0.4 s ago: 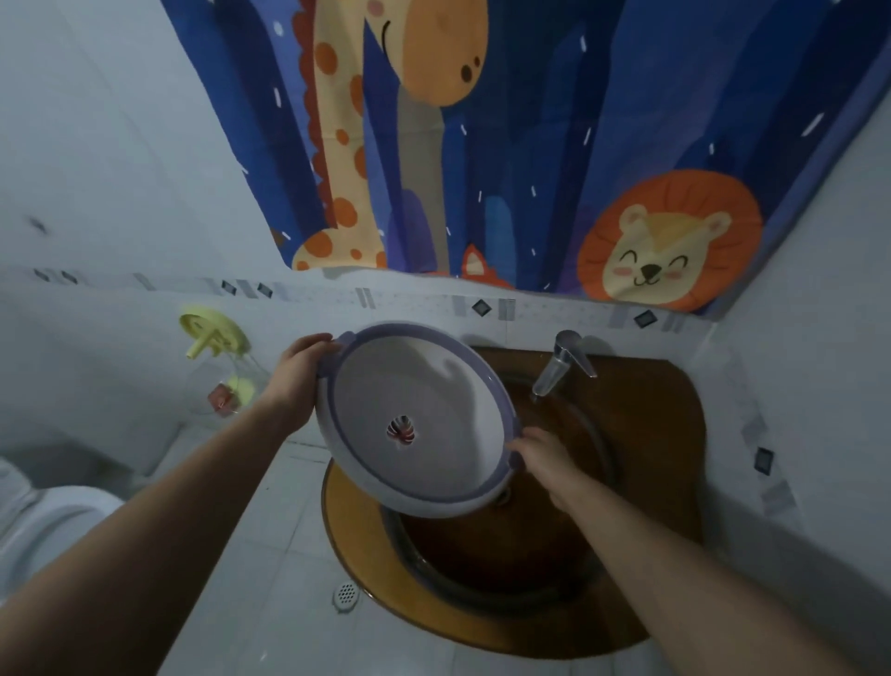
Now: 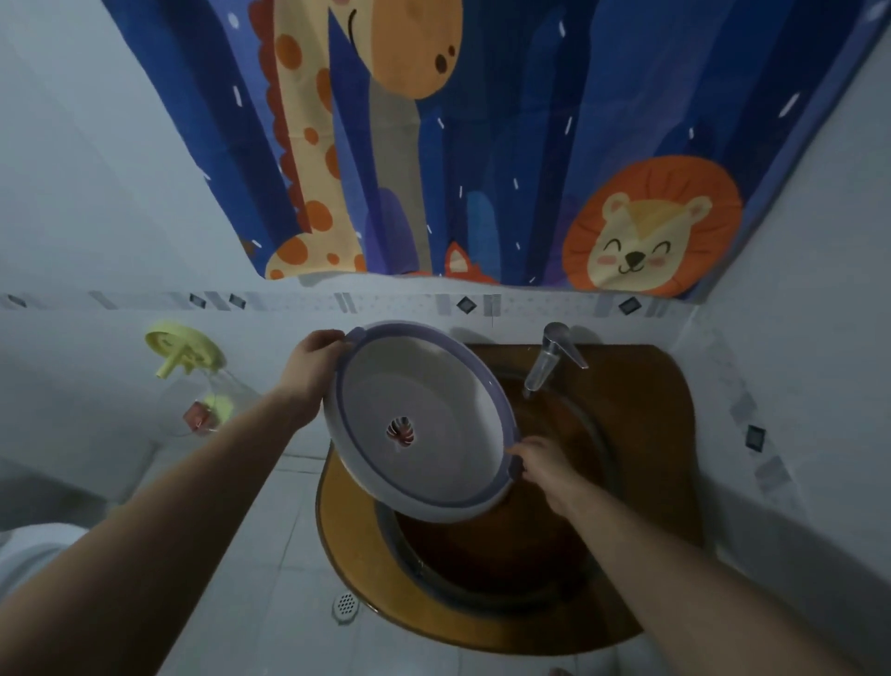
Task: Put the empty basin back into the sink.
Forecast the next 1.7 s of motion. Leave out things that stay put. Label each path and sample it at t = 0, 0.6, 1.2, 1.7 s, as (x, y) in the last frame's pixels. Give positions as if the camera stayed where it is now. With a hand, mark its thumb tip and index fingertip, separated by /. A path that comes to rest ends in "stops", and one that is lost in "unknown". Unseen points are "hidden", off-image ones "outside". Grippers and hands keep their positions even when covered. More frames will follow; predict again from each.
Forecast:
white plastic basin with purple rim: (419, 421) (493, 466) (490, 479) (483, 476)
left hand: (351, 341)/(351, 336) (425, 420)/(426, 423) (425, 456)/(416, 452) (448, 366)/(436, 399)
right hand: (506, 451)/(507, 453) (590, 479)/(583, 482) (573, 476)/(573, 469) (545, 384)/(543, 418)

